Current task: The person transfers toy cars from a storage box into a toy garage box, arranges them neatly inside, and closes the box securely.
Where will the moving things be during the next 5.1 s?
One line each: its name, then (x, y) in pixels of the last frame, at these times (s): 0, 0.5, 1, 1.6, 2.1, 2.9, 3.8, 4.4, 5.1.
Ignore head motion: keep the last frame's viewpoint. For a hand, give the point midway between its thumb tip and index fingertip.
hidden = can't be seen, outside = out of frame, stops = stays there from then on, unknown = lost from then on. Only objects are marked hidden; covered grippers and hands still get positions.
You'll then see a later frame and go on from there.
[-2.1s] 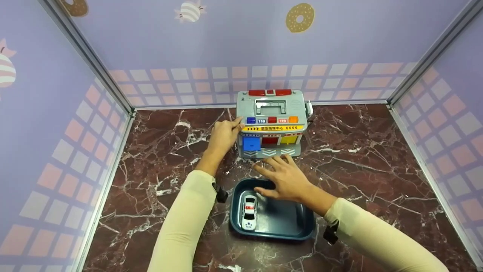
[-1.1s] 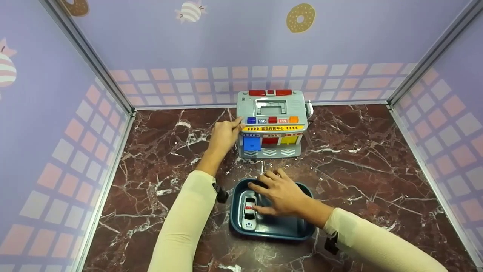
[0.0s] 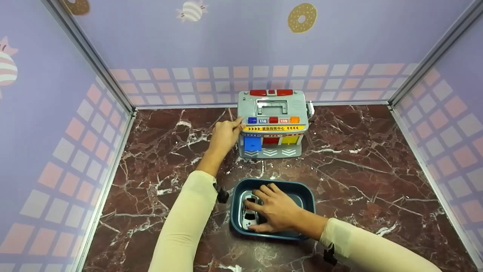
white toy police car: (250, 212) (250, 211) (250, 210) (253, 207) (256, 202) (263, 190) (272, 172) (272, 165) (270, 159)
right hand: (244, 211) (243, 214) (244, 213) (247, 209) (250, 205) (256, 191) (264, 172) (265, 167) (263, 160)

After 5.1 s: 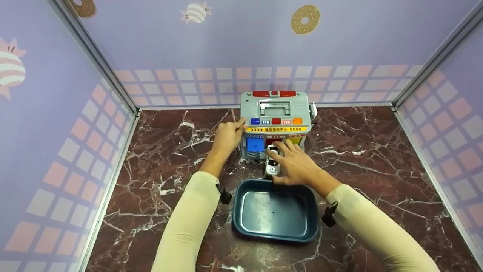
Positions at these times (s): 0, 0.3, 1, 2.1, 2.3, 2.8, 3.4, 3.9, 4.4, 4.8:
white toy police car: (272, 160) (270, 158) (262, 165) (256, 163) (256, 162) (254, 158) stops
right hand: (265, 161) (264, 160) (257, 165) (251, 163) (252, 164) (254, 162) (257, 160) (256, 160) (254, 167) (254, 169)

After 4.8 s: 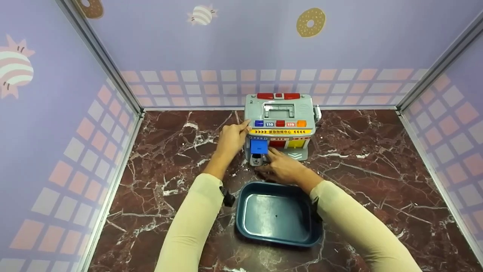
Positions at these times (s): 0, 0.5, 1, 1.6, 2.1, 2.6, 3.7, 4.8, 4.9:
right hand: (258, 171) (258, 167) (258, 165) (256, 163) (260, 164) (262, 162) (262, 163) (256, 138) (256, 138)

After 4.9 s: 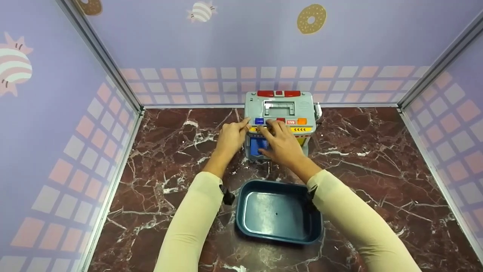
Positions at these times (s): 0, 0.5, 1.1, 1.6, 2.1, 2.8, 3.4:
right hand: (256, 136) (254, 132) (254, 132) (253, 131) (253, 128) (254, 124) (253, 123)

